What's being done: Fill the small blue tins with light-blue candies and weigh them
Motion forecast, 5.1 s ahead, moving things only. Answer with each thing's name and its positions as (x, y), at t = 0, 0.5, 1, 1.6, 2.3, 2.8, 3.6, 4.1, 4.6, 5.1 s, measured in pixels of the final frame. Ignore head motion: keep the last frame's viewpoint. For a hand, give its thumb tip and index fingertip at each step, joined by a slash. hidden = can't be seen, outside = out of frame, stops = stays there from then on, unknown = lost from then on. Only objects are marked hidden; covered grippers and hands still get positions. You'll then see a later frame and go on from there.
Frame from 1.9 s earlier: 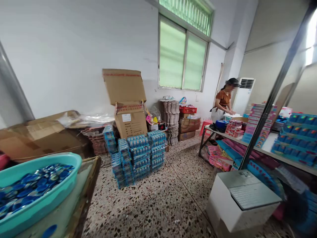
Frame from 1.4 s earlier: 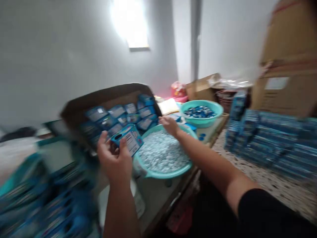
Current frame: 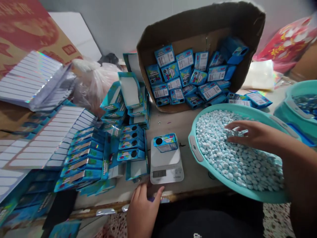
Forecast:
white digital scale: (166, 162) (173, 155) (180, 154) stops
handful of light-blue candies: hidden hidden (233, 133) (180, 127) (179, 131) (172, 129) hidden hidden hidden hidden
handful of light-blue candies: hidden hidden hidden hidden hidden hidden (209, 134) (206, 129) (177, 129) (182, 129)
left hand: (160, 186)/(150, 179) (171, 171)/(158, 160) (177, 164)/(165, 152) (159, 129)/(168, 126) (170, 128)/(173, 125) (173, 129)/(172, 126) (160, 126)/(168, 125) (160, 127)/(168, 126) (159, 126)/(168, 126) (170, 129)/(173, 124)
right hand: (229, 138)/(225, 130) (229, 137)/(225, 130) (232, 134)/(230, 136) (175, 129)/(176, 132) (174, 132)/(169, 130) (180, 131)/(179, 136) (209, 137)/(203, 134) (206, 131)/(207, 136) (180, 129)/(174, 132) (192, 130)/(188, 132)

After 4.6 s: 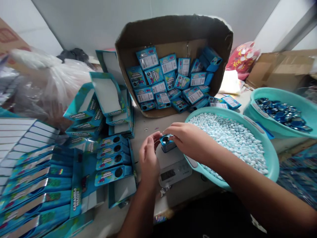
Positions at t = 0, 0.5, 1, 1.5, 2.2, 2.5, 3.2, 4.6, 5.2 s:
small blue tin with a round opening: (167, 143) (167, 143) (167, 143) (167, 143) (167, 143) (167, 143) (167, 143) (170, 138) (214, 132)
handful of light-blue candies: hidden hidden hidden hidden hidden hidden hidden (222, 146) (241, 122)
left hand: (150, 136)/(159, 133) (162, 138)/(164, 131) (166, 141)/(170, 132) (161, 140)/(164, 134) (150, 138)/(158, 133) (152, 138)/(159, 133) (155, 136)/(162, 134) (173, 142)/(162, 130) (228, 137)/(218, 118)
right hand: (172, 137)/(167, 140) (184, 136)/(180, 138) (193, 129)/(185, 132) (195, 138)/(192, 135) (196, 135)/(197, 140) (173, 132)/(172, 135) (197, 139)/(197, 138) (217, 149)/(212, 146) (242, 132)/(231, 132)

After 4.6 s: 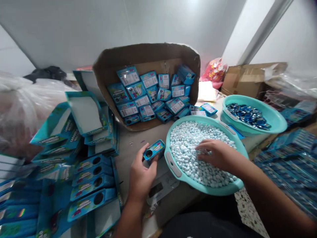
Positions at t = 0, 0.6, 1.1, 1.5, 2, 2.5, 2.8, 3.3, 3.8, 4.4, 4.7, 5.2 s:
small blue tin with a round opening: (154, 151) (192, 143) (205, 123) (207, 122) (205, 126) (150, 141) (147, 156) stops
handful of light-blue candies: (202, 153) (206, 132) (204, 110) hidden hidden hidden hidden hidden hidden hidden hidden hidden
left hand: (158, 156)/(147, 144) (201, 145)/(191, 129) (210, 124)/(206, 112) (211, 122)/(200, 108) (214, 123)/(204, 109) (155, 146)/(138, 132) (150, 159)/(138, 146) (113, 165)/(118, 155) (114, 167)/(120, 160) (123, 163)/(126, 152) (111, 162)/(131, 152) (105, 166)/(127, 152)
right hand: (198, 156)/(194, 154) (207, 140)/(200, 141) (212, 118)/(199, 114) (205, 98)/(197, 99) (209, 116)/(208, 122) (203, 163)/(194, 147) (199, 167)/(194, 158) (200, 158)/(197, 159) (202, 156)/(198, 156) (145, 153)/(143, 157) (140, 156)/(136, 161) (155, 149)/(148, 155)

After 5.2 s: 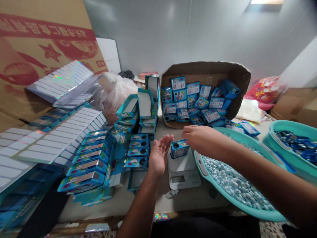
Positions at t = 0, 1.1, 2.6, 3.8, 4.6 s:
left hand: (156, 138)/(168, 136) (160, 140)/(168, 139) (162, 138)/(169, 139) (163, 139)/(170, 140) (163, 140)/(159, 134)
right hand: (191, 141)/(184, 144) (222, 153)/(219, 157) (183, 145)/(184, 149) (219, 159)/(213, 149) (217, 163)/(213, 157)

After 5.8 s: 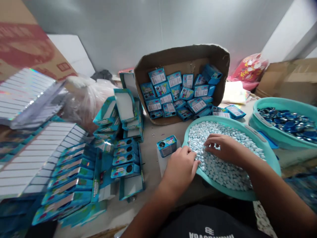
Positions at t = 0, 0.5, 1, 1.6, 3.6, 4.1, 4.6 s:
left hand: (198, 163)/(197, 159) (197, 161)/(200, 157) (198, 162)/(201, 156) (168, 146)/(169, 139) unknown

